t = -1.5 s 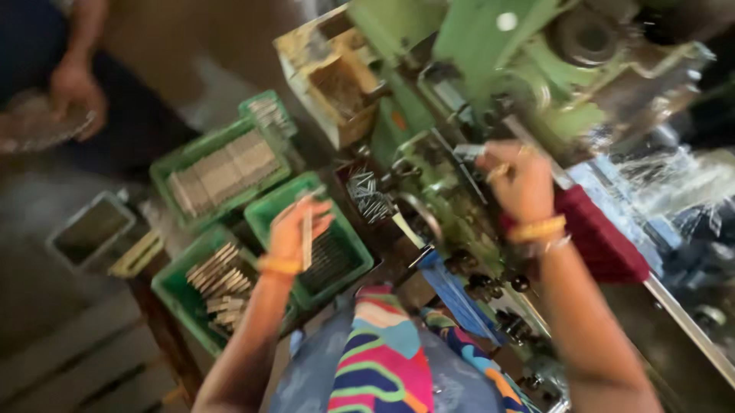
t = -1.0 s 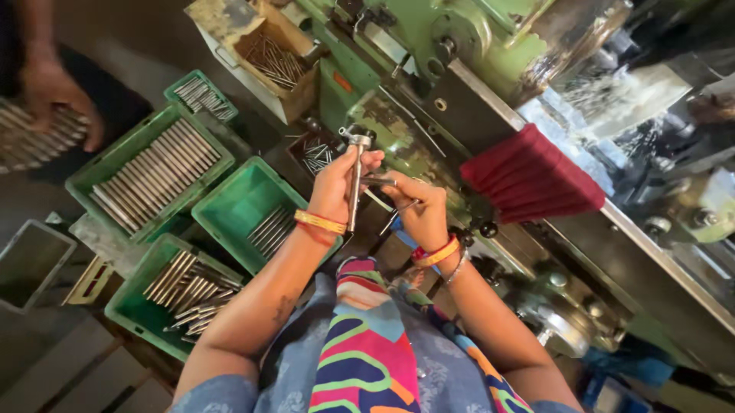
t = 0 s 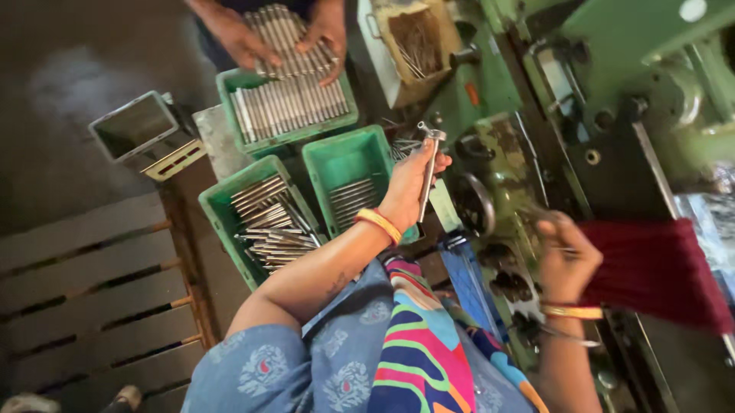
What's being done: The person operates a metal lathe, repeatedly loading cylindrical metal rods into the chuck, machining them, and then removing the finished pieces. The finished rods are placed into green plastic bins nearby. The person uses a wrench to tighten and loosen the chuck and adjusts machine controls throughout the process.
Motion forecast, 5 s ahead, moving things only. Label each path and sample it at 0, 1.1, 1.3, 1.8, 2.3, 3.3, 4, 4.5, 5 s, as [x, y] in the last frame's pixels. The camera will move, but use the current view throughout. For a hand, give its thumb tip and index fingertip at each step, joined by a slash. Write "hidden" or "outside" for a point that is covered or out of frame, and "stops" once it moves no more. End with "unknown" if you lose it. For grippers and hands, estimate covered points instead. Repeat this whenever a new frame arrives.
steel rod: [428, 178] [465, 205] [477, 228] [500, 324] [540, 333] [518, 314] [528, 333] [506, 295] [377, 187]
ring-shaped lathe dog with screw: [433, 133] [482, 162] [500, 203] [527, 300] [566, 312] [536, 294] [544, 304] [508, 261] [365, 163]
flat notched metal snap gauge: [540, 217] [475, 231] [479, 252] [518, 337] [538, 333] [517, 312] [530, 333] [527, 312] [527, 246]
left hand: [425, 142]/[440, 154] [475, 169]/[490, 189] [486, 202]/[496, 221] [523, 297]/[526, 311] [557, 310]/[556, 323] [528, 291]/[533, 303] [538, 303]/[540, 318] [508, 264]/[514, 282] [379, 171]/[383, 183]
right hand: [546, 219]/[552, 210] [476, 236]/[480, 230] [488, 264]/[493, 247] [558, 345]/[570, 334] outside outside outside [554, 336]/[560, 320] [529, 253]/[521, 252]

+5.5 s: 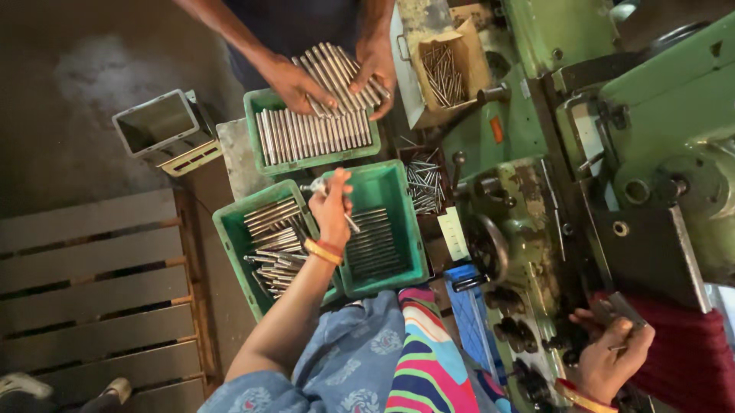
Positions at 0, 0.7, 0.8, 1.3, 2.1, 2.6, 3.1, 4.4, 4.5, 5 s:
steel rod: [340, 211] [352, 167] [350, 164] [343, 163] hidden hidden [380, 215] outside outside outside
ring-shaped lathe dog with screw: [318, 187] [320, 153] [317, 150] [310, 149] hidden hidden [385, 208] outside outside outside
flat notched metal snap gauge: [621, 311] [610, 309] [606, 308] [587, 301] [584, 294] outside outside stops
left hand: [339, 176]/[347, 180] [341, 135]/[340, 137] [337, 130]/[336, 134] [330, 128]/[327, 130] [316, 104]/[312, 112] [368, 168]/[363, 176] [392, 215]/[379, 207] outside outside outside
right hand: [626, 316]/[619, 308] [610, 312]/[606, 308] [606, 310]/[603, 307] [586, 309]/[583, 313] [586, 302]/[593, 299] outside [572, 249]/[569, 237] outside outside outside

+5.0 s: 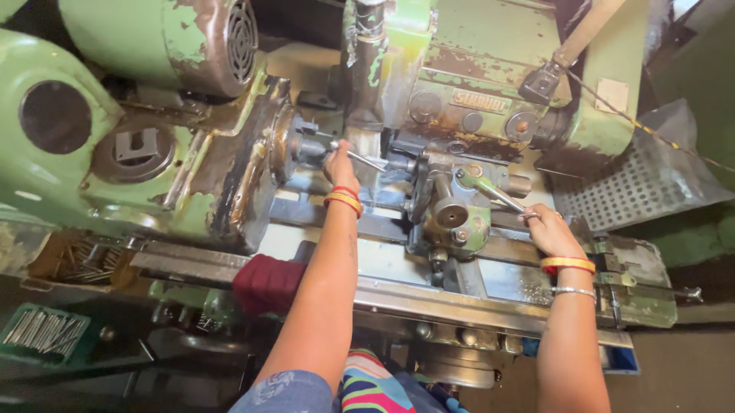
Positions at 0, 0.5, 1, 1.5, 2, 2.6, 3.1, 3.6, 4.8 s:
steel rod: [365, 158] [363, 167] [361, 176] [363, 173] [361, 173] [267, 232] [126, 322] outside [204, 339]
ring-shaped lathe dog with screw: hidden hidden hidden hidden hidden hidden [123, 268] outside [187, 291]
flat notched metal snap gauge: [136, 147] [136, 147] [136, 147] [136, 147] [136, 147] [136, 147] [136, 147] [136, 147] [226, 365]
left hand: [344, 131]/[348, 136] [350, 140]/[355, 150] [342, 136]/[351, 144] [340, 131]/[350, 140] [338, 133]/[347, 139] [382, 179]/[376, 183] [121, 280]/[108, 286] outside [181, 308]/[202, 300]
right hand: [532, 214]/[528, 214] [534, 212]/[535, 210] [540, 202]/[537, 206] [538, 202]/[534, 209] [533, 216]/[529, 211] [534, 339]/[532, 338] [568, 366]/[557, 368] [124, 206]/[129, 152] [241, 365]/[227, 360]

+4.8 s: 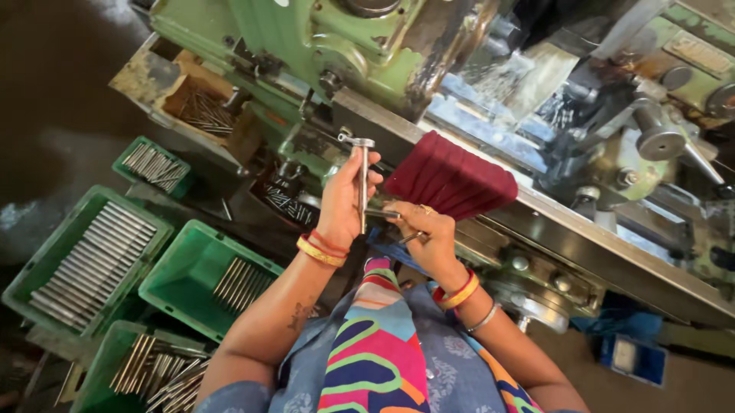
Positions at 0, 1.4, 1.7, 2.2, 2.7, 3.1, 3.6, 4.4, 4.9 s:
steel rod: [363, 189] [246, 193] [253, 228] [289, 242] [321, 255] [368, 260] [419, 259] [339, 242] [290, 279]
ring-shaped lathe dog with screw: [359, 142] [209, 157] [242, 187] [205, 241] [309, 223] [360, 250] [406, 248] [344, 231] [422, 217]
flat notched metal snap gauge: [388, 213] [426, 144] outside outside outside outside hidden hidden hidden
left hand: [352, 156]/[367, 156] [218, 159]/[244, 159] [243, 197]/[242, 194] [222, 224]/[215, 236] [323, 221]/[315, 221] [374, 249]/[362, 246] [425, 250]/[414, 234] [357, 234]/[337, 220] [264, 282]/[267, 272]
right hand: [400, 218]/[392, 209] [423, 149]/[418, 142] [381, 3]/outside [428, 281]/[427, 255] [538, 295]/[558, 275] [526, 295]/[522, 285] [424, 243]/[418, 245] [369, 231]/[368, 234] [431, 229]/[435, 232]

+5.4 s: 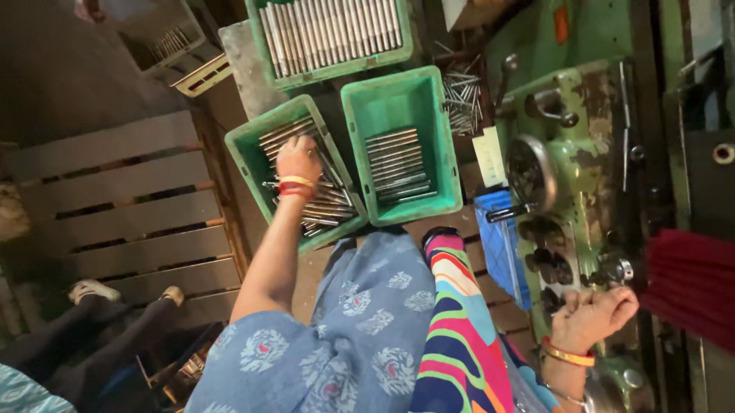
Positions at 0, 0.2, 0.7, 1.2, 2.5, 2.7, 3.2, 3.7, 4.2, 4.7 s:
steel rod: hidden [296, 158] [407, 113] [524, 281] outside outside outside outside outside outside
ring-shaped lathe dog with screw: [621, 271] [612, 241] [592, 254] [569, 269] outside outside outside outside outside outside
left hand: [314, 146]/[315, 140] [312, 160]/[309, 149] [419, 112]/[424, 108] [563, 281]/[578, 267] outside outside outside outside outside outside
right hand: [623, 288]/[617, 291] [615, 260]/[608, 262] [550, 234]/[544, 234] [565, 290]/[550, 288] outside outside outside outside outside outside

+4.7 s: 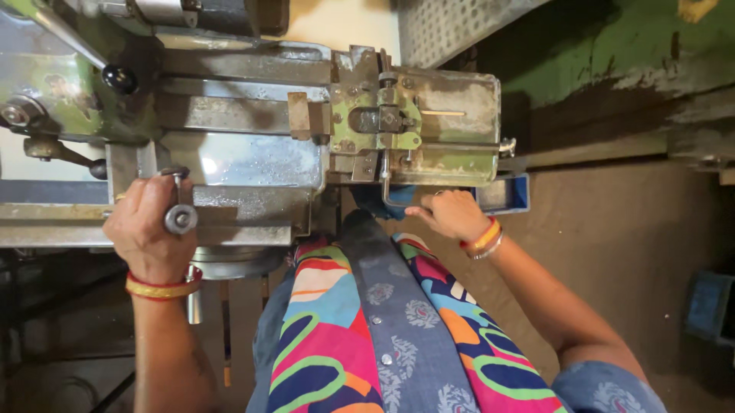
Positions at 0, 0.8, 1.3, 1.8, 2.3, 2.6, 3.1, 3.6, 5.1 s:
steel rod: [180, 219] [187, 216] [182, 228] [181, 233] [184, 233] [187, 231] [188, 231] [186, 232] [191, 190]
ring-shaped lathe dog with screw: [180, 217] [187, 213] [182, 225] [181, 230] [183, 231] [186, 228] [187, 229] [186, 230] [190, 184]
L-shaped hex key: [442, 114] [435, 114] [441, 88] [398, 78] [386, 82] [386, 73] [382, 63] [377, 51] hidden
left hand: [187, 183]/[176, 185] [190, 186]/[181, 177] [185, 191]/[170, 187] [182, 194]/[169, 192] [185, 194]/[172, 194] [186, 193]/[174, 190] [182, 204]/[175, 187] [187, 200]/[176, 189] [189, 173]/[177, 153]
right hand: [409, 213]/[432, 214] [441, 126]/[441, 122] [437, 94]/[443, 83] [402, 69]/[392, 76] [391, 78]/[385, 85] [390, 78]/[388, 82] [386, 79]/[394, 71] [365, 42]/[386, 47] [307, 14]/[313, 22]

